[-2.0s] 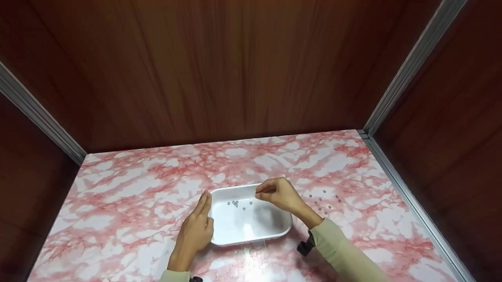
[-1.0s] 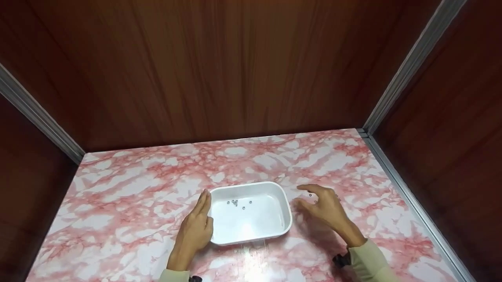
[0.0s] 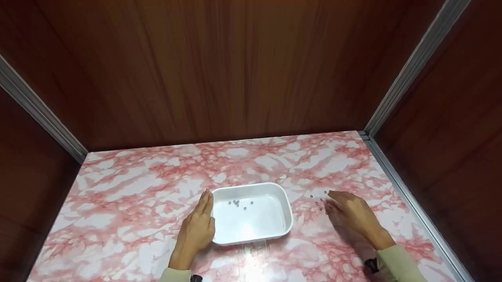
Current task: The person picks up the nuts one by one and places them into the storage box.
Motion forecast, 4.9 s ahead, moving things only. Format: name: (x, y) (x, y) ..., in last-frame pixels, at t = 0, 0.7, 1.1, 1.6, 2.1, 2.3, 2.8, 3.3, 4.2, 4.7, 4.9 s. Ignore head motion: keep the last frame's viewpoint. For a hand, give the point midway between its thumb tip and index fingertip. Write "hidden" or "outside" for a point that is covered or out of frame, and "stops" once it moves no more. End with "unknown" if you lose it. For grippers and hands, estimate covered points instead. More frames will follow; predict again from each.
small metal hex nut: hidden hidden hidden hidden hidden hidden (336, 205) (333, 201) hidden hidden (302, 189)
right hand: (332, 197) (343, 205) (343, 205) (343, 204) (342, 205) (340, 206) (344, 206) (341, 201) (322, 190) (310, 184) (304, 184)

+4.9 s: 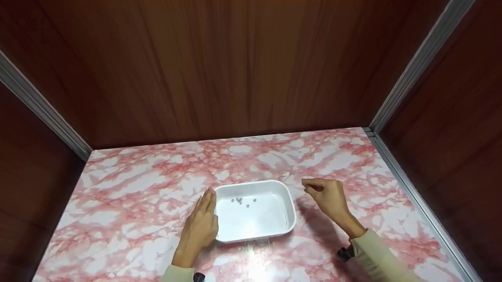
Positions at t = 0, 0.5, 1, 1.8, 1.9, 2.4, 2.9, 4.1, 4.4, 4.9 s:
small metal hex nut: (305, 186) (282, 189) (270, 193) (256, 194) (255, 195) (252, 195) (245, 198) stops
right hand: (307, 182) (287, 185) (275, 190) (261, 190) (261, 191) (256, 191) (260, 189) (325, 183) (335, 187) (348, 192)

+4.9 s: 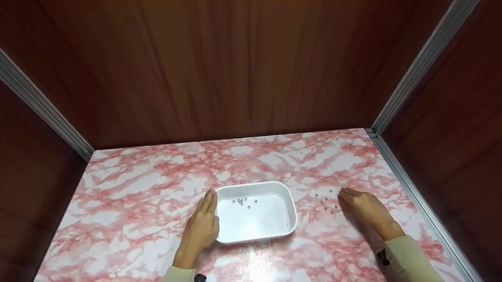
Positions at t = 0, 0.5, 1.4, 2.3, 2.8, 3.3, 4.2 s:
right hand: (350, 194) (345, 201) (346, 204) (348, 198) (343, 191) (331, 186) (305, 181)

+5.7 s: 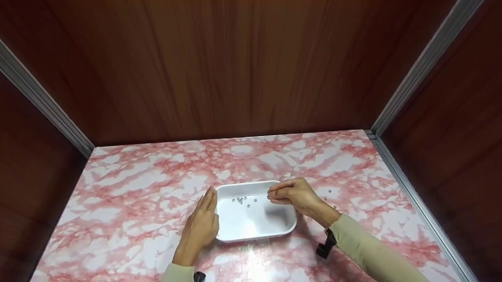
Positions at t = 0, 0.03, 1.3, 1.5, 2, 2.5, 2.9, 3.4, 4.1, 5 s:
small metal hex nut: (269, 192) (268, 192) (244, 201) stops
right hand: (274, 190) (274, 189) (255, 191) (257, 190) (267, 188) (283, 188) (307, 187) (324, 196) (336, 203) (335, 210)

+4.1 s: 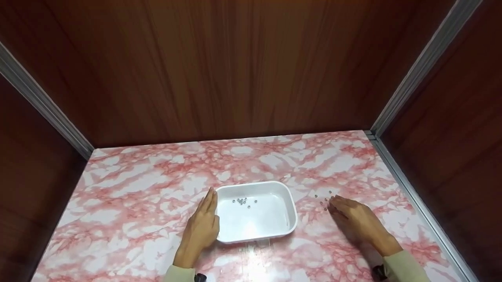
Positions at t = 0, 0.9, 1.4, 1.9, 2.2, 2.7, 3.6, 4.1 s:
small metal hex nut: hidden hidden hidden hidden hidden (325, 200) (309, 192) (293, 189)
right hand: (336, 204) (336, 211) (340, 207) (335, 205) (328, 205) (329, 198) (314, 186) (297, 183)

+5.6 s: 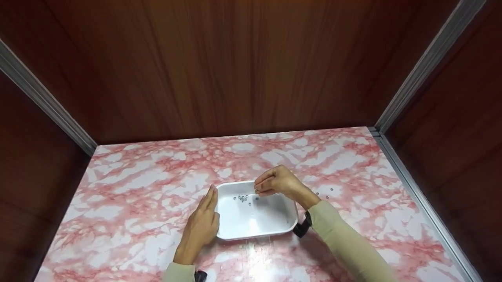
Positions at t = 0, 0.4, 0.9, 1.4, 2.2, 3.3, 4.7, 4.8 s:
small metal hex nut: (256, 188) (247, 199) stops
right hand: (260, 184) (261, 185) (267, 178) (286, 179) (322, 181) (334, 195) stops

